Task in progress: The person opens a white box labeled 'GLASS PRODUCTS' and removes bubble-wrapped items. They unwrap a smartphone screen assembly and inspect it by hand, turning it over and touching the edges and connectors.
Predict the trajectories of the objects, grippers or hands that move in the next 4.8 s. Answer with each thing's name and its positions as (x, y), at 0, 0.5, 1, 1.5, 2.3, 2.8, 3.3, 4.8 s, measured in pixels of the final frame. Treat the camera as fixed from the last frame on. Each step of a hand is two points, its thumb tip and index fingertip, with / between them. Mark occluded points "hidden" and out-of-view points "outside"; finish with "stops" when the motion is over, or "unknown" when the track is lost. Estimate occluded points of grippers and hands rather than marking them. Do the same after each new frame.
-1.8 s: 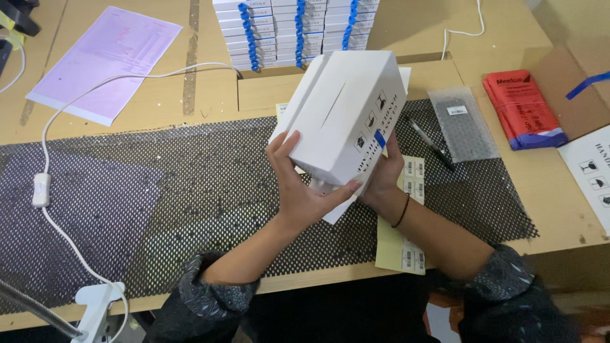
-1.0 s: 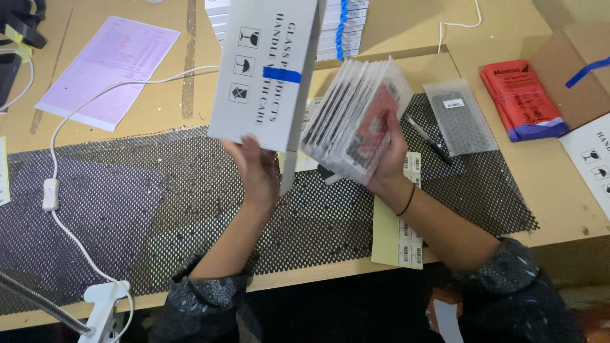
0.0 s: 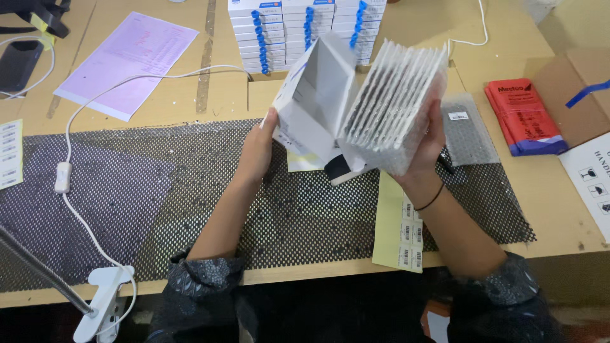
white cardboard box: (315, 100) (305, 97) (226, 95) (235, 93) stops
stack of bubble-wrapped screens: (396, 107) (415, 99) (406, 107) (369, 123) (346, 139) (344, 131) (347, 132) (376, 107)
left hand: (283, 107)/(294, 121) (268, 134)/(271, 132) (293, 130)/(273, 114) (309, 148)/(301, 118) (348, 191)/(307, 124) (348, 187)/(301, 113) (346, 193)/(308, 118) (343, 127)/(335, 125)
right hand: (437, 101)/(404, 79) (461, 90)/(425, 65) (450, 96)/(413, 78) (403, 103)/(377, 96) (343, 185)/(346, 151) (337, 187)/(340, 142) (343, 194)/(338, 146) (391, 103)/(395, 115)

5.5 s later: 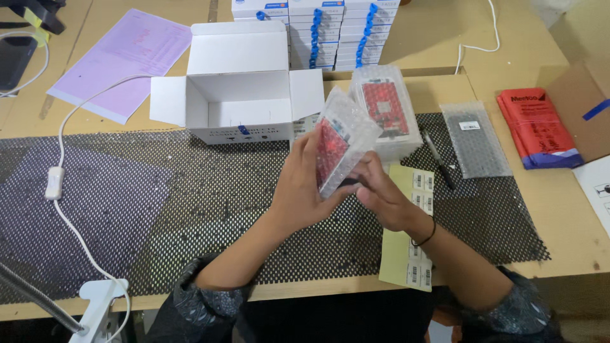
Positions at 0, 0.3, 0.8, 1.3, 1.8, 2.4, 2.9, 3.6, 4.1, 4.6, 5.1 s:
phone screen with red backing: (335, 151) (343, 156) (357, 168) (440, 109) (380, 178) (340, 150) (346, 149) (340, 148) (333, 144) (336, 147) (331, 147)
clear bubble wrap sleeve: (343, 143) (351, 151) (368, 169) (361, 148) (361, 139) stops
left hand: (357, 189)/(319, 125) (337, 177)/(334, 134) (337, 175)/(357, 158) (327, 187)/(331, 135) (347, 184)/(359, 159) (317, 157)/(333, 147) (342, 173)/(348, 160) (349, 188)/(337, 148) (341, 176)/(328, 138) (337, 174)/(331, 142) (337, 177)/(327, 143)
right hand: (356, 186)/(347, 161) (395, 145)/(379, 137) (378, 176)/(370, 165) (502, 97)/(476, 110) (400, 140)/(395, 152) (355, 186)/(341, 177) (365, 180)/(349, 163) (363, 183)/(344, 170) (348, 179)/(349, 155) (348, 176)/(349, 167) (348, 173)/(345, 163)

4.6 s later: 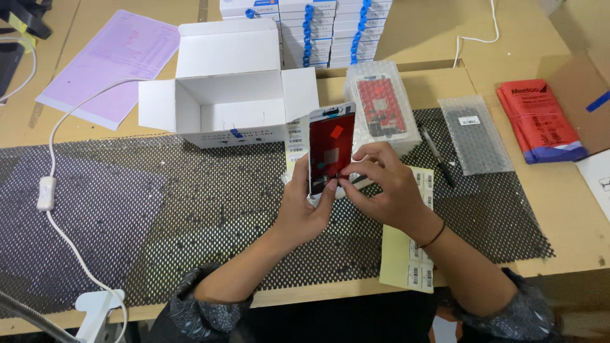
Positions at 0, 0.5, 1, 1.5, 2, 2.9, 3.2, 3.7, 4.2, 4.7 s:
phone screen with red backing: (331, 151) (325, 151) (331, 153) (324, 151) (323, 152) (303, 139) (318, 146) (353, 147) (354, 158) (362, 150)
left hand: (332, 179)/(325, 145) (332, 181)/(321, 147) (330, 184)/(322, 159) (332, 178)/(321, 151) (333, 178)/(321, 150) (325, 178)/(298, 137) (342, 191)/(318, 141) (362, 225)/(332, 141) (342, 188)/(351, 164) (344, 194)/(348, 167)
right hand: (344, 180)/(345, 170) (344, 176)/(340, 166) (343, 177)/(343, 175) (344, 177)/(349, 176) (345, 176)/(347, 181) (335, 204)/(342, 202) (366, 173)/(363, 155) (356, 178)/(353, 163) (359, 178)/(363, 167) (362, 181)/(363, 161)

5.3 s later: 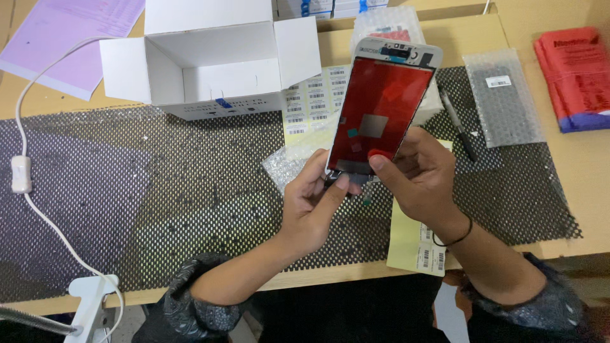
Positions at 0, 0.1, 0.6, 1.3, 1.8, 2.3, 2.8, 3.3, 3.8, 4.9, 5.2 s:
phone screen with red backing: (379, 112) (381, 112) (382, 124) (376, 119) (375, 117) (372, 121) (372, 121) (374, 121) (388, 111) (402, 105) (417, 109)
left hand: (346, 178)/(350, 147) (344, 179)/(351, 148) (353, 182)/(350, 157) (347, 178)/(349, 158) (344, 177)/(346, 154) (353, 183)/(343, 160) (354, 183)/(341, 161) (357, 188)/(341, 161) (347, 181)/(348, 165) (359, 182)/(358, 162) (362, 187)/(364, 161)
right hand: (377, 160)/(379, 137) (377, 160)/(379, 137) (375, 172)/(382, 152) (368, 167)/(375, 147) (369, 165)/(374, 144) (364, 167)/(369, 146) (363, 169)/(369, 147) (368, 172)/(374, 148) (380, 163)/(386, 139) (371, 178)/(400, 105) (376, 160)/(418, 99)

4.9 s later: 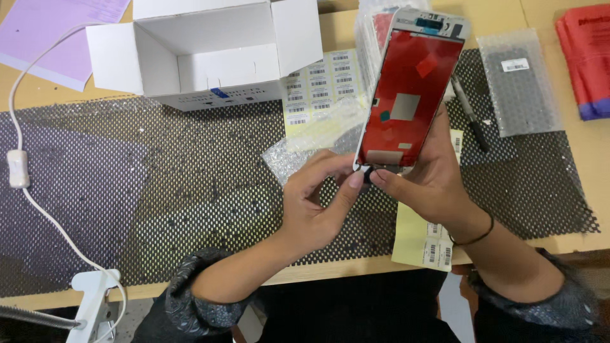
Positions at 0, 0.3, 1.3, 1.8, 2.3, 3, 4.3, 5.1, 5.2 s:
phone screen with red backing: (411, 93) (428, 98) (451, 91) (448, 93) (447, 90) (453, 100) stops
left hand: (363, 177)/(363, 157) (367, 183)/(369, 156) (378, 191)/(371, 184) (378, 194)/(383, 205) (373, 193)/(365, 183) (367, 193)/(361, 190) (372, 188)/(367, 186) stops
right hand: (376, 173)/(408, 93) (382, 154)/(429, 86) (396, 149)/(437, 94) (397, 145)/(436, 93) (394, 141)/(436, 92) (388, 147)/(450, 93) (389, 145)/(451, 91) (392, 145)/(447, 93) (388, 146)/(445, 93)

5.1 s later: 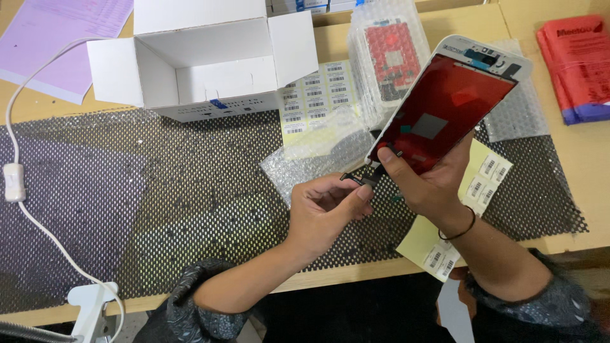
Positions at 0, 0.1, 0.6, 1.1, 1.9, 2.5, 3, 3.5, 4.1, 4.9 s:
phone screen with red backing: (445, 110) (445, 109) (441, 108) (439, 109) (432, 114) (417, 111) (396, 127) (396, 129) (383, 126) (384, 125)
left hand: (368, 193)/(364, 192) (367, 193)/(364, 190) (368, 190)/(364, 187) (365, 192)/(364, 187) (356, 188)/(362, 170) (369, 183)/(363, 179) (365, 183)/(360, 165) (369, 184)/(361, 172) (366, 185)/(345, 167) (363, 180)/(348, 163)
right hand: (389, 151)/(438, 101) (384, 152)/(437, 101) (382, 150)/(437, 98) (383, 152)/(432, 102) (379, 154)/(417, 106) (378, 154)/(408, 107) (366, 165)/(383, 124) (370, 164)/(378, 139) (371, 164)/(372, 131) (370, 163)/(369, 131)

